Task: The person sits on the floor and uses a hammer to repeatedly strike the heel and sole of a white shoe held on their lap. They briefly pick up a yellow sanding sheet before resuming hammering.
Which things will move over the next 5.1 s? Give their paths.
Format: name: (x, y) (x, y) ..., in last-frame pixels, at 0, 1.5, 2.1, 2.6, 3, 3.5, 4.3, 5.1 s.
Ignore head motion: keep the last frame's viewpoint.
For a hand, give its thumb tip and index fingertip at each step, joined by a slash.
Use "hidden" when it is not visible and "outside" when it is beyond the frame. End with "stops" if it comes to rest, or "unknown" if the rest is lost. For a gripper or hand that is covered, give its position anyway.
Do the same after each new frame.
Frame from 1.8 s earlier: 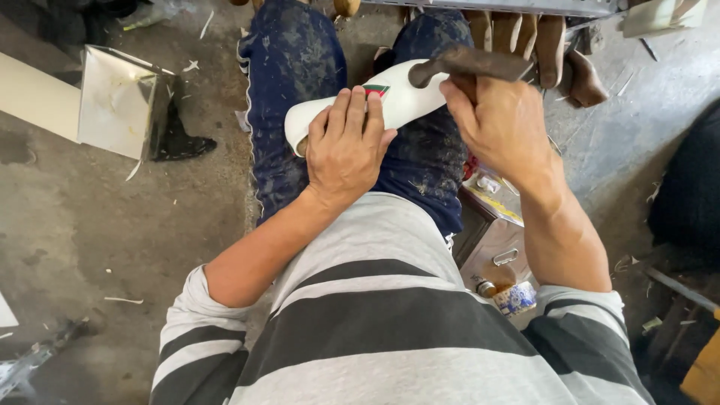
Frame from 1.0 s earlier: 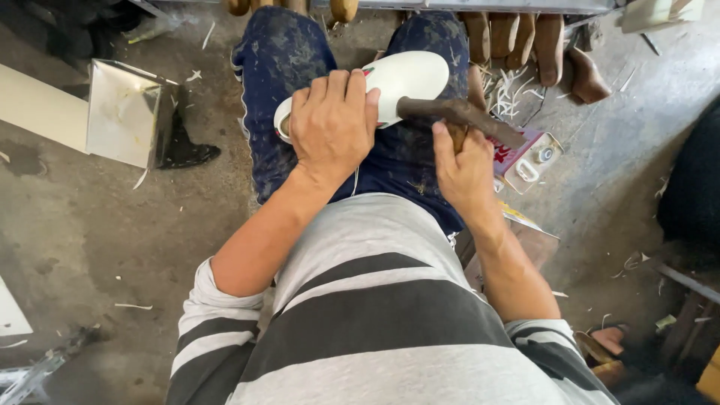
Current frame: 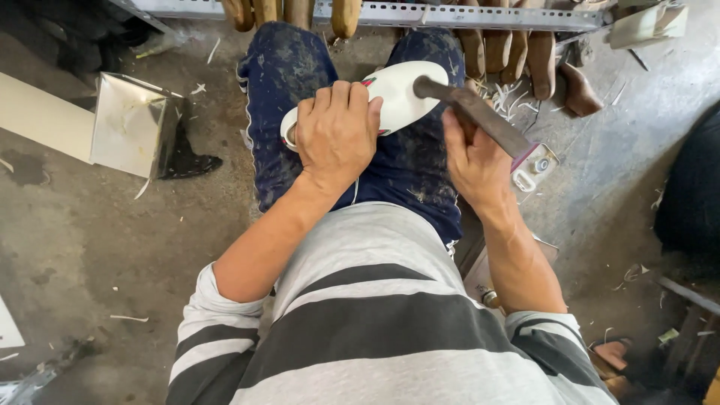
white slip-on shoe on a wooden last: (364, 104) (357, 83) (364, 94) (365, 100) stops
cobbler's hammer with wooden handle: (470, 115) (493, 136) (516, 117) (482, 111) (462, 94) (451, 108) (425, 197) (425, 197)
left hand: (380, 97)/(359, 100) (345, 20)/(337, 51) (369, 66)/(357, 66) (385, 95)/(365, 78) (383, 98)/(364, 84) (385, 108)/(364, 89) (416, 113)/(410, 81) (504, 109)/(545, 126)
right hand: (450, 114)/(470, 85) (473, 135)/(463, 161) (499, 120)/(494, 126) (463, 110)/(470, 120) (446, 94)/(463, 97) (436, 107)/(453, 103) outside (556, 167)/(543, 164)

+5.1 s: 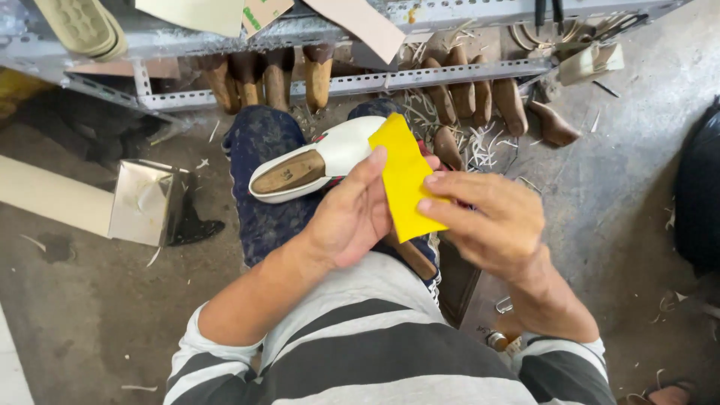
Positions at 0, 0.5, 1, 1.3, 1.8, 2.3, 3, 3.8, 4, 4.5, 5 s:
tapered yellow sheet strip: (407, 178) (371, 172) (370, 166) (365, 153) (375, 165) (433, 145) outside stops
yellow sheet strip with ragged edge: hidden hidden hidden hidden hidden hidden outside outside outside outside (362, 129)
left hand: (386, 159)/(437, 167) (350, 179)/(375, 141) (324, 170)/(343, 139) (324, 172)/(329, 135) (322, 166)/(316, 130) (333, 152)/(321, 109) (286, 139)/(290, 117) (288, 136)/(292, 113) (292, 134)/(295, 110) (290, 135)/(295, 111) (360, 144)/(376, 116)
right hand: (440, 201)/(427, 199) (403, 213)/(391, 212) (413, 221)/(400, 226) (418, 227)/(405, 233) (411, 229)/(400, 233) (433, 100)/(429, 92) outside outside outside outside (382, 213)/(375, 218)

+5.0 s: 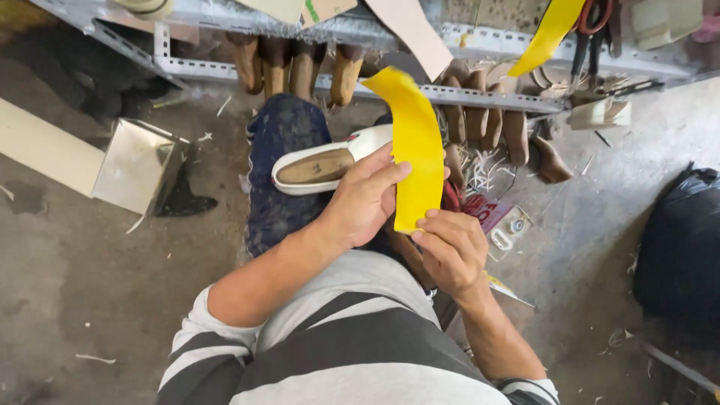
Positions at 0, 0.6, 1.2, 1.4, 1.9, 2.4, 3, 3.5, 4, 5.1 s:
white slip-on shoe on a wooden last: (349, 160) (349, 160) (349, 160) (349, 160) (349, 160) (349, 160) (349, 160) (349, 160) (349, 160) (350, 187)
cobbler's hammer with wooden handle: (407, 253) (407, 253) (407, 253) (407, 253) (407, 253) (407, 253) (407, 253) (407, 253) (407, 253) (486, 181)
yellow sheet strip with ragged edge: (416, 146) (396, 203) (381, 240) (377, 245) (369, 234) (374, 223) (375, 204) (430, 166) hidden hidden
left hand: (414, 161)/(430, 135) (398, 221)/(402, 178) (380, 229)/(390, 203) (375, 219)/(376, 200) (340, 188)/(361, 179) (325, 185)/(353, 163) (319, 171)/(342, 148) (314, 159)/(317, 123) (335, 176)/(340, 146) (368, 208)/(357, 184)
right hand: (418, 230)/(410, 234) (407, 253)/(402, 243) (409, 283)/(404, 278) (406, 285)/(402, 280) (414, 271)/(406, 269) (424, 257)/(416, 251) (456, 223)/(432, 221) (496, 197)/(489, 189) outside (452, 196)/(461, 205)

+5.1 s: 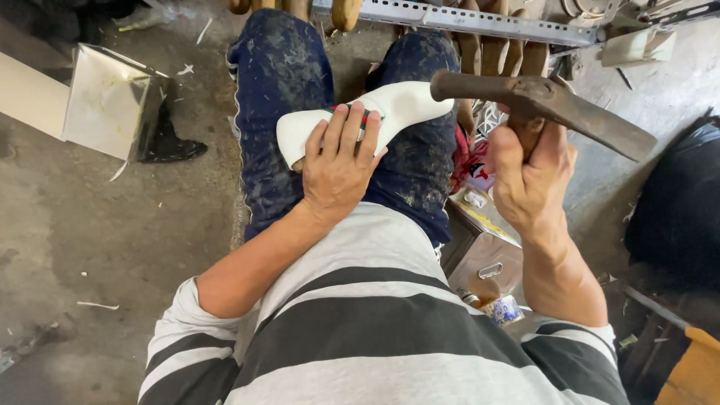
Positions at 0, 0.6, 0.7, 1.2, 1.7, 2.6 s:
white slip-on shoe on a wooden last: (362, 121) (365, 126) (366, 127) (360, 117) (369, 97) (368, 101)
cobbler's hammer with wooden handle: (533, 110) (493, 55) (470, 59) (454, 96) (448, 157) (469, 60)
left hand: (385, 145)/(375, 114) (373, 140)/(378, 126) (370, 141)/(378, 130) (388, 134)/(373, 101) (385, 86)/(363, 81) (381, 84)/(365, 90)
right hand: (500, 126)/(505, 138) (474, 85)/(485, 86) (458, 92)/(483, 103) (443, 114)/(444, 102) (428, 165)/(441, 165) (450, 88)/(461, 92)

